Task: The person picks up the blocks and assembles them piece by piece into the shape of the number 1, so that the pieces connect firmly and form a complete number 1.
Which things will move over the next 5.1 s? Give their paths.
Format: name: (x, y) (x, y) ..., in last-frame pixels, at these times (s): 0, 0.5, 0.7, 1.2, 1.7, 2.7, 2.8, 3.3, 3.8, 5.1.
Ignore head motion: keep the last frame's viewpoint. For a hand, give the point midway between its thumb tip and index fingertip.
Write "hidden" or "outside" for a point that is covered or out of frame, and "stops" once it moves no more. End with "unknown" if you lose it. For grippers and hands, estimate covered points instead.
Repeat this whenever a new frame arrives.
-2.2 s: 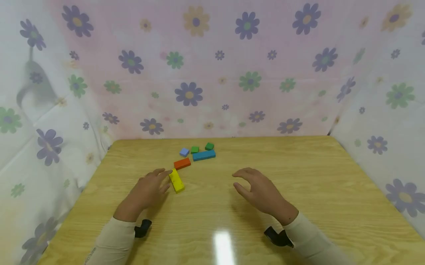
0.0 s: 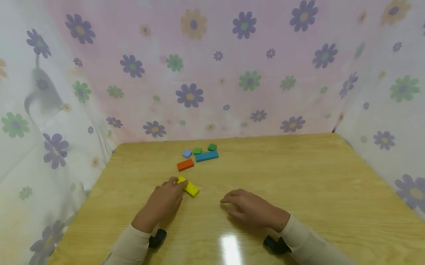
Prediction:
yellow rectangular block: (189, 186) (199, 194) (204, 199) (209, 202) (209, 204) (217, 213) (216, 214) (217, 218) stops
left hand: (188, 189) (199, 198) (204, 202) (208, 206) (209, 208) (214, 217) (214, 217) (214, 221) (215, 224) (200, 190)
right hand: (227, 209) (229, 208) (228, 206) (228, 208) (228, 209) (231, 214) (232, 215) (234, 219) (235, 223) (234, 224)

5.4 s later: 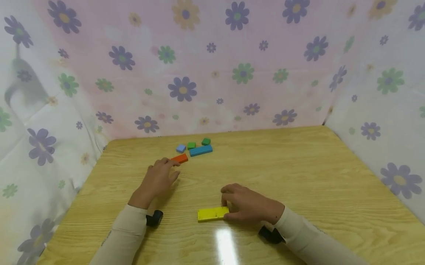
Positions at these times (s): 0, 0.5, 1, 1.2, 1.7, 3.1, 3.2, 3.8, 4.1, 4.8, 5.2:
red rectangular block: (179, 159) (180, 159) (179, 159) (180, 159) (178, 162) (181, 166) (181, 166) (183, 171) (186, 171) (190, 173) (194, 175)
left hand: (184, 171) (181, 167) (181, 168) (181, 169) (181, 169) (185, 172) (186, 172) (187, 176) (189, 178) (193, 179) (196, 182)

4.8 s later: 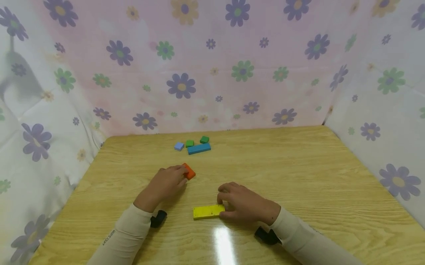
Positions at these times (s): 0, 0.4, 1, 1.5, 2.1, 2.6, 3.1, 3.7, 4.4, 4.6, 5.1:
red rectangular block: (188, 172) (191, 173) (196, 176) (197, 177) (199, 178) (201, 180) (203, 180) (204, 183) (205, 186) stops
left hand: (190, 177) (194, 180) (199, 183) (200, 184) (201, 186) (204, 188) (206, 190) (208, 195) (208, 200) stops

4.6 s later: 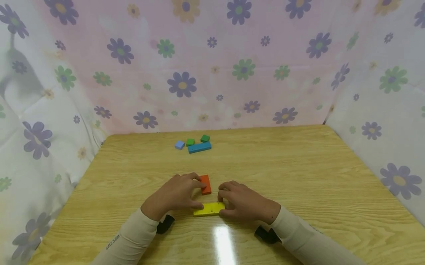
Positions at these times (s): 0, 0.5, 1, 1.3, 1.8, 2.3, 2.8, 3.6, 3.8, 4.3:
red rectangular block: (205, 185) (206, 185) (206, 186) (207, 187) (208, 189) (208, 192) stops

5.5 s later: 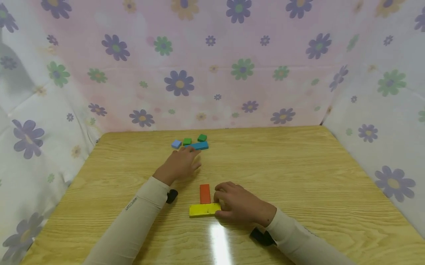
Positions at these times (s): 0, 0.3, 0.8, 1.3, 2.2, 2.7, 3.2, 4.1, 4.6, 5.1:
long blue block: (197, 146) (196, 147) (197, 146) (197, 147) (198, 151) (197, 154) (197, 156) (198, 163) stops
left hand: (204, 158) (204, 155) (206, 153) (206, 154) (203, 159) (203, 162) (205, 167) (208, 179) stops

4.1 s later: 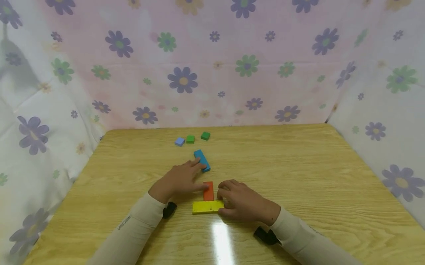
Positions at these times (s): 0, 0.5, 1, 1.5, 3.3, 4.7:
long blue block: (202, 160) (202, 161) (203, 162) (205, 165) (207, 170) (206, 170)

